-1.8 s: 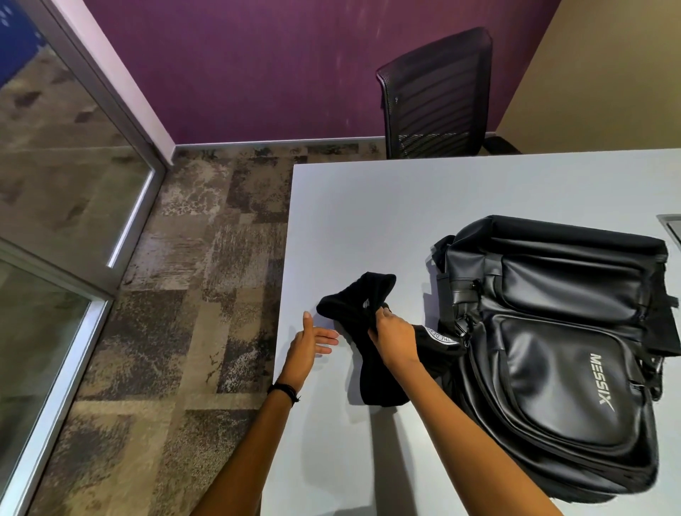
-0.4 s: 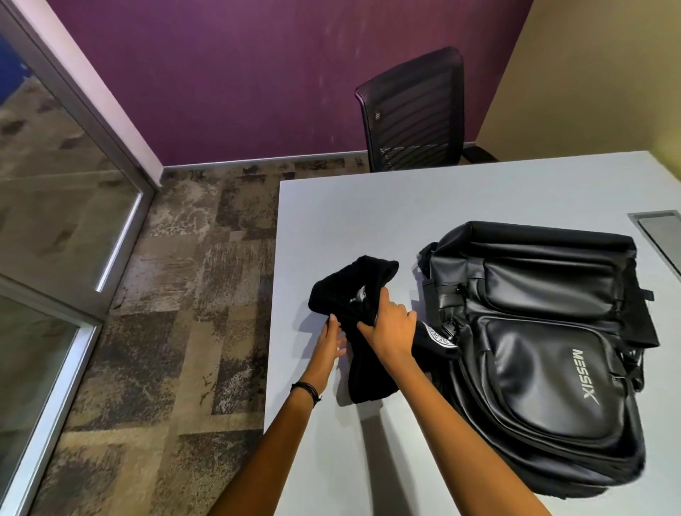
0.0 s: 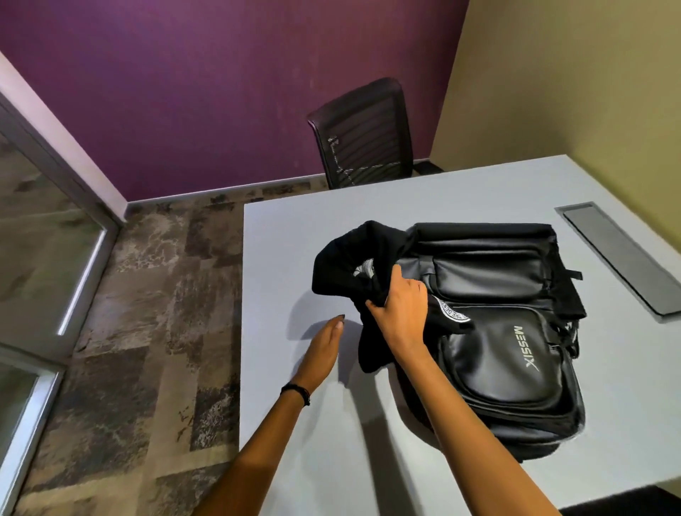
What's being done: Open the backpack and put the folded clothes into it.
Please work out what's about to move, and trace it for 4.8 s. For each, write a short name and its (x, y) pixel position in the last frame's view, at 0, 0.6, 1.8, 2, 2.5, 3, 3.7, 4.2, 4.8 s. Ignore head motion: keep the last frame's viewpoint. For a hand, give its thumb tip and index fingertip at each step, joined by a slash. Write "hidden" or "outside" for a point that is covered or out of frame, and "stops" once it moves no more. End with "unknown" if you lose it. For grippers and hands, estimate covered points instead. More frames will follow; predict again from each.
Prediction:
bundle of folded black and striped clothes: (375, 293) (520, 335) (678, 378) outside outside (561, 348) (506, 333) (483, 343) (484, 338)
black backpack with orange lining: (490, 325) (490, 325) (490, 325) (492, 330) (503, 335) (489, 335) (501, 322) (514, 304) (524, 305)
left hand: (341, 326)/(344, 315) (471, 407)/(483, 376) (537, 431)/(533, 401) (512, 410)/(536, 396) (525, 374)/(562, 370) (530, 282)/(549, 264) (492, 259)/(540, 250) (517, 254)/(562, 249) (528, 215)/(567, 190)
right hand: (368, 302)/(389, 284) (509, 346)/(547, 330) (645, 397)/outside (656, 387)/outside (662, 385)/outside (541, 377)/(598, 352) (490, 360)/(524, 346) (468, 347)/(501, 324) (476, 305)/(503, 286)

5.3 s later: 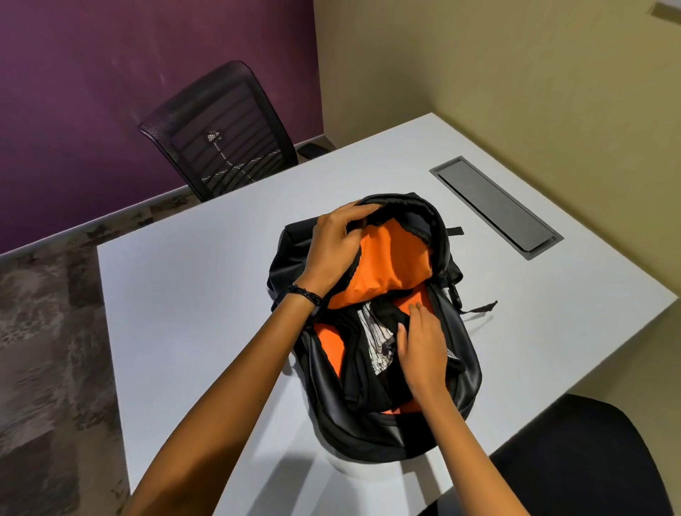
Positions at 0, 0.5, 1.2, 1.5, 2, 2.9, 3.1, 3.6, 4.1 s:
black backpack with orange lining: (372, 325) (376, 325) (373, 324) (372, 325) (372, 329) (371, 335) (371, 335) (372, 341) (372, 345)
left hand: (355, 228)/(376, 202) (356, 244)/(395, 231) (371, 253)/(396, 250) (374, 256)/(397, 254) (379, 263)/(400, 262) (368, 272)/(399, 265) (367, 273)/(399, 264) (372, 285)/(404, 278) (373, 291)/(405, 281)
right hand: (404, 325)/(411, 308) (401, 345)/(403, 324) (421, 361)/(422, 336) (454, 352)/(449, 336) (461, 349)/(455, 354) (377, 398)/(388, 406) (374, 417)/(384, 406) (361, 417)/(380, 418) (378, 429)/(385, 434)

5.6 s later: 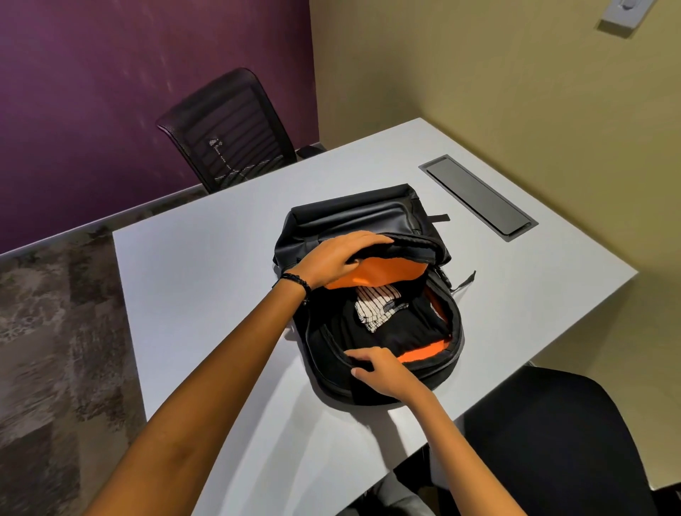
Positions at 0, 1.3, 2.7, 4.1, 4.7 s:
black backpack with orange lining: (369, 295) (365, 269) (372, 268) (368, 288) (368, 285)
left hand: (355, 261)/(387, 236) (364, 243)/(380, 226) (366, 232)/(383, 218) (394, 367)/(405, 337) (279, 281)/(275, 269)
right hand: (355, 367)/(344, 349) (333, 320)/(331, 307) (402, 303)/(407, 294) (396, 304)/(380, 294) (316, 301)/(311, 283)

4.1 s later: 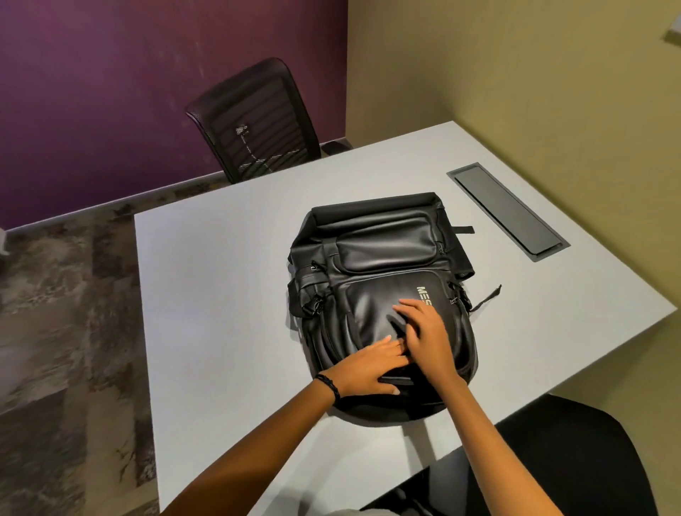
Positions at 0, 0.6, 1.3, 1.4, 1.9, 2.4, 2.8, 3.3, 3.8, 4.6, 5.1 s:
left hand: (403, 386)/(417, 356) (292, 284)/(290, 271) (311, 281)/(304, 290) (311, 282)/(304, 291) (307, 281)/(301, 292) (308, 283)/(302, 291) (307, 283)/(302, 291) (307, 283)/(300, 292) (306, 289)/(294, 280) (333, 346)/(333, 367) (326, 342)/(329, 361)
right hand: (411, 322)/(396, 309) (328, 307)/(325, 288) (329, 300)/(330, 303) (326, 300)/(331, 304) (328, 343)/(330, 336) (327, 304)/(328, 308) (319, 307)/(312, 307) (313, 332)/(313, 330) (336, 365)/(338, 368) (342, 375)/(340, 375) (383, 387)/(385, 399)

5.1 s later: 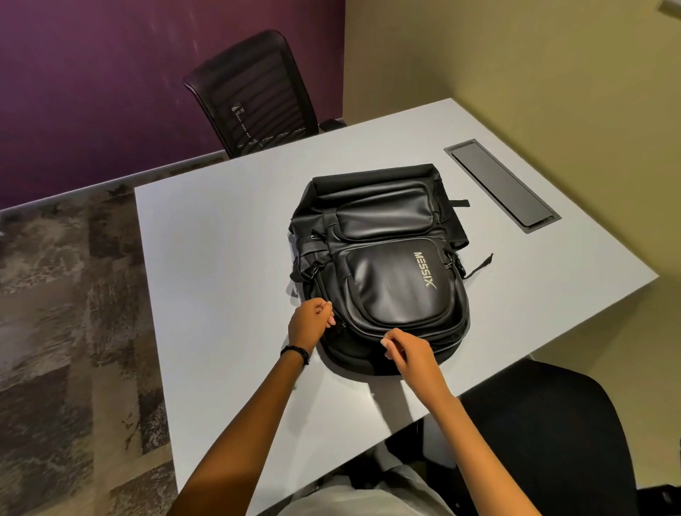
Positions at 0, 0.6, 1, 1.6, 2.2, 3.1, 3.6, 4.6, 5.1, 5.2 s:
left hand: (328, 303)/(331, 320) (345, 305)/(334, 324) (346, 306)/(336, 325) (350, 315)/(334, 329) (350, 313)/(335, 327) (378, 349)/(410, 335) (370, 356)/(400, 347) (438, 326)/(452, 307) stops
right hand: (383, 339)/(384, 351) (337, 332)/(347, 358) (339, 327)/(332, 345) (352, 341)/(349, 352) (407, 358)/(414, 375) (412, 364)/(416, 373) (456, 356)/(459, 364) (480, 320)/(475, 326) (469, 292)/(467, 301) (468, 291)/(466, 296)

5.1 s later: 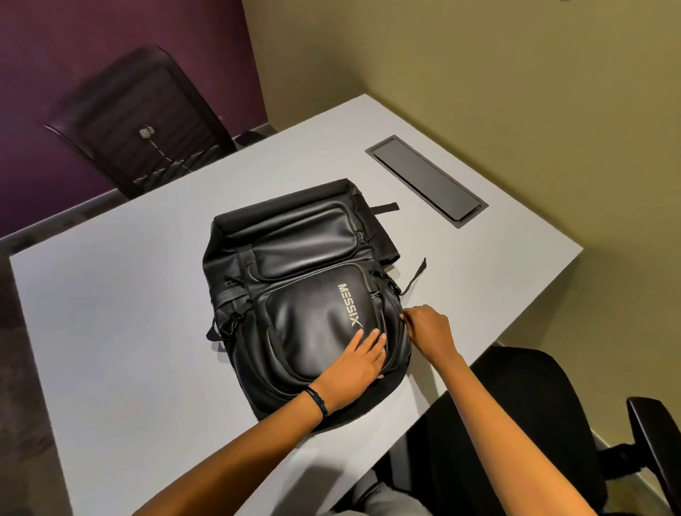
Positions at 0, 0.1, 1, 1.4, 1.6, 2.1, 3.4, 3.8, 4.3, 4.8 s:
black backpack with orange lining: (309, 298) (307, 298) (305, 299) (306, 302) (305, 303) (296, 280) (398, 176) (492, 160) (523, 152) (527, 162)
left hand: (371, 362)/(387, 339) (370, 363)/(383, 340) (337, 390)/(365, 361) (322, 394)/(356, 367) (317, 385)/(347, 358) (292, 280)/(302, 271) (341, 219)/(314, 227) (417, 196)/(389, 198) (460, 182)/(425, 186) (470, 196)/(432, 184)
right hand: (404, 313)/(404, 322) (403, 312)/(403, 316) (394, 322)/(388, 314) (397, 371)/(398, 331) (388, 366)/(396, 319) (379, 294)/(367, 287) (501, 145)/(501, 122) (602, 119)/(612, 100) (644, 105)/(653, 88) (609, 158)/(641, 146)

